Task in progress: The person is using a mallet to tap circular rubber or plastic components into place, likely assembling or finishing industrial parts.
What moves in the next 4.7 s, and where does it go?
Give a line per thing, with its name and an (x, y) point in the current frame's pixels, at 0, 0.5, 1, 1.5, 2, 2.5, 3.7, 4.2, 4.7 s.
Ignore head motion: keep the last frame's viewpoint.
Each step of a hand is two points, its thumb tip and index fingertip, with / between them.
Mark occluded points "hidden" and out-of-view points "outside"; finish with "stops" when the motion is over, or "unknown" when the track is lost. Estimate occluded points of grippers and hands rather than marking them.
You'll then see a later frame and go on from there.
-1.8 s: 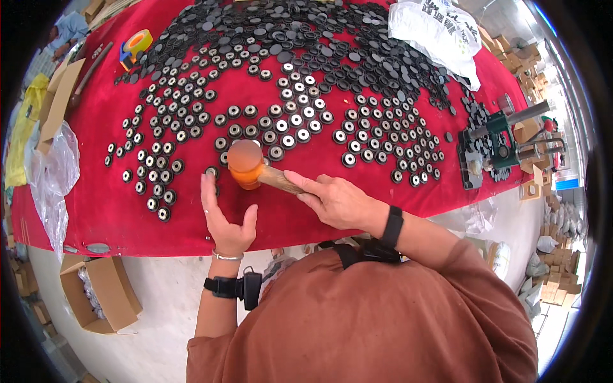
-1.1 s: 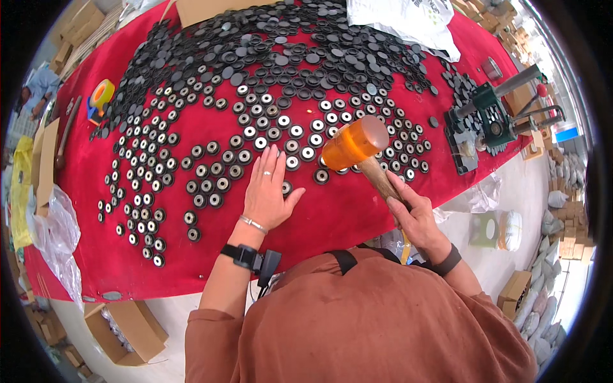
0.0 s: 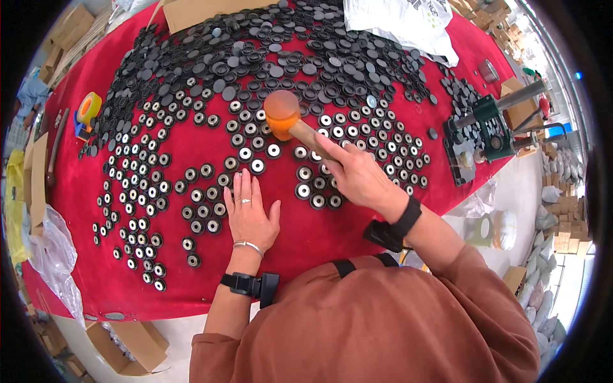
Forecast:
orange mallet with wooden handle: (299, 128) (277, 148) (258, 172) (244, 187) (217, 218) (310, 185) (337, 143) (295, 127) (282, 113)
left hand: (275, 204)/(253, 178) (268, 203)/(246, 179) (237, 218)/(214, 202) (217, 233)/(189, 221) (207, 242)/(182, 226) (250, 226)/(227, 205) (286, 169)/(271, 139) (274, 171)/(261, 144) (274, 172)/(262, 147)
right hand: (328, 167)/(318, 134) (312, 195)/(301, 157) (295, 205)/(278, 174) (289, 215)/(267, 185) (270, 243)/(244, 216) (346, 221)/(333, 189) (358, 184)/(358, 152) (322, 160)/(315, 128) (308, 146)/(301, 116)

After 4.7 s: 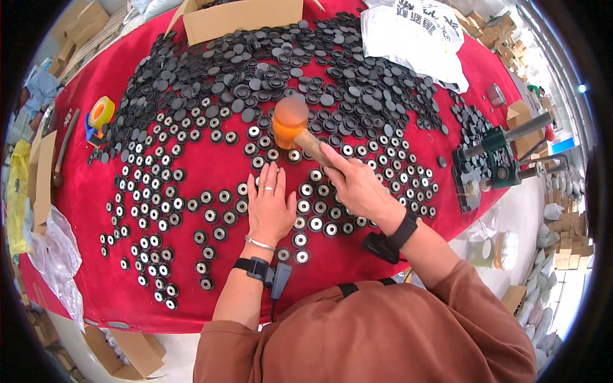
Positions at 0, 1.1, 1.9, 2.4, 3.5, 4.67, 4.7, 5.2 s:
orange mallet with wooden handle: (304, 138) (282, 166) (248, 181) (242, 200) (204, 191) (197, 259) (196, 261) (212, 284)
left hand: (291, 194)/(280, 168) (234, 225)/(213, 206) (236, 224)/(211, 207) (233, 230)/(206, 211) (221, 235)/(196, 217) (194, 286)/(169, 275) (194, 287)/(169, 276) (180, 295)/(165, 285)
right hand: (328, 172)/(322, 142) (317, 207)/(304, 173) (286, 206)/(270, 177) (286, 235)/(267, 203) (243, 213)/(222, 185) (252, 276)/(218, 255) (252, 278)/(219, 259) (255, 292)/(228, 278)

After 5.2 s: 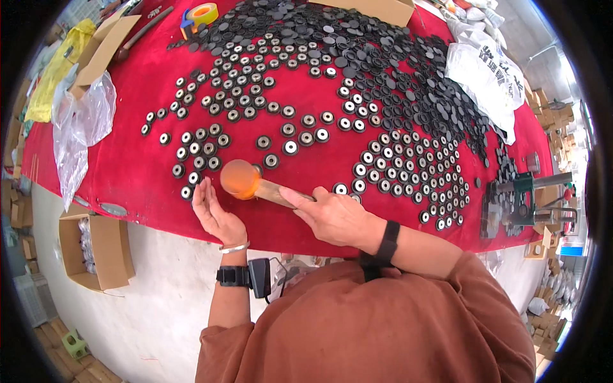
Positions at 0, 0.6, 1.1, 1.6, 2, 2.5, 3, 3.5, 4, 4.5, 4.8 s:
orange mallet with wooden handle: (262, 189) (418, 187) (424, 203) (418, 204) (419, 203) (411, 193) (400, 194) (383, 185) (349, 177) (315, 155) (307, 141)
left hand: (209, 197)/(199, 181) (320, 175)/(310, 141) (340, 154)/(338, 124) (345, 122)/(342, 96) (348, 109)/(350, 87) (328, 116)/(330, 106) (306, 147)/(307, 135) (304, 169)/(305, 155) (298, 178)/(295, 141) (285, 184)/(269, 139) (274, 187)/(254, 145)
right hand: (302, 214)/(284, 187) (425, 225)/(429, 200) (427, 238)/(434, 215) (419, 241)/(424, 223) (421, 239)/(427, 218) (418, 227)/(421, 208) (403, 229)/(408, 209) (385, 225)/(397, 199) (356, 220)/(368, 190) (330, 200)/(334, 168) (322, 185)/(328, 150)

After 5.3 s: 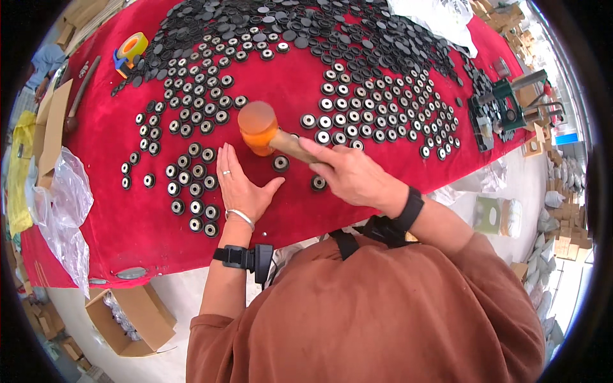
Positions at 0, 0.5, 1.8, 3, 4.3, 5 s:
orange mallet with wooden handle: (279, 140) (356, 143) (287, 103) (389, 58) (334, 99) (261, 150)
left hand: (277, 181)/(230, 145) (294, 167)/(258, 133) (263, 177)/(247, 157) (253, 165)/(221, 130) (244, 186)/(209, 162) (259, 196)/(199, 174)
right hand: (320, 176)/(306, 143) (379, 181)/(375, 148) (326, 141)/(311, 104) (385, 118)/(390, 89) (357, 142)/(357, 115) (305, 181)/(289, 151)

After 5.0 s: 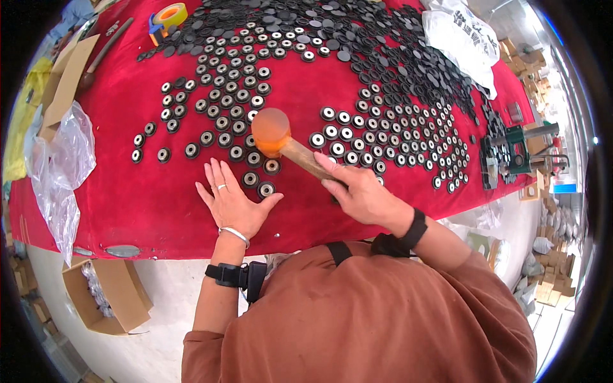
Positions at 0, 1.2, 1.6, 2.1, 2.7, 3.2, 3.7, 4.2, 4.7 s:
orange mallet with wooden handle: (290, 147) (331, 176) (376, 144) (312, 130) (280, 122) (257, 126) (314, 111) (363, 101) (300, 72)
left hand: (274, 193)/(217, 159) (269, 199)/(256, 168) (311, 178)/(294, 145) (291, 192)/(292, 179) (247, 190)/(244, 180) (248, 194)/(243, 184) (262, 165)/(246, 138) (323, 151)/(311, 121) (217, 156)/(188, 134)
right hand: (328, 186)/(318, 153) (366, 210)/(357, 179) (396, 189)/(393, 159) (348, 177)/(340, 141) (319, 156)/(310, 123) (298, 165)/(286, 127) (347, 160)/(341, 127) (386, 153)/(384, 122) (324, 120)/(323, 83)

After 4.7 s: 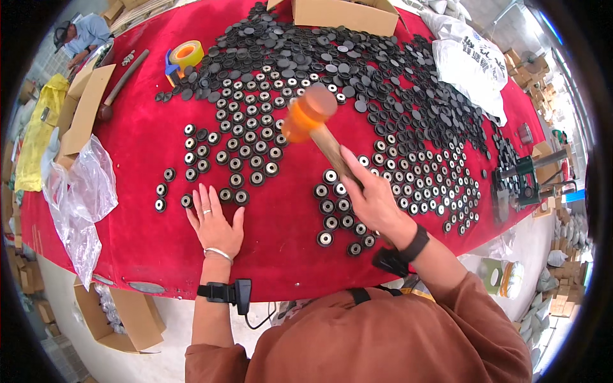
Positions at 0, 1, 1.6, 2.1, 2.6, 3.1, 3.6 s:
orange mallet with wooden handle: (321, 134) (291, 166) (376, 138) (297, 113) (278, 126) (264, 132) (269, 168)
left hand: (240, 209)/(212, 186) (240, 212)/(216, 192) (311, 174)/(293, 146) (334, 221)/(324, 190) (336, 221)/(321, 189) (340, 221)/(319, 186) (341, 221)/(320, 190)
right hand: (343, 182)/(343, 146) (320, 207)/(313, 175) (390, 186)/(391, 155) (326, 150)/(322, 118) (315, 158)/(302, 130) (309, 174)/(295, 141) (316, 192)/(295, 165)

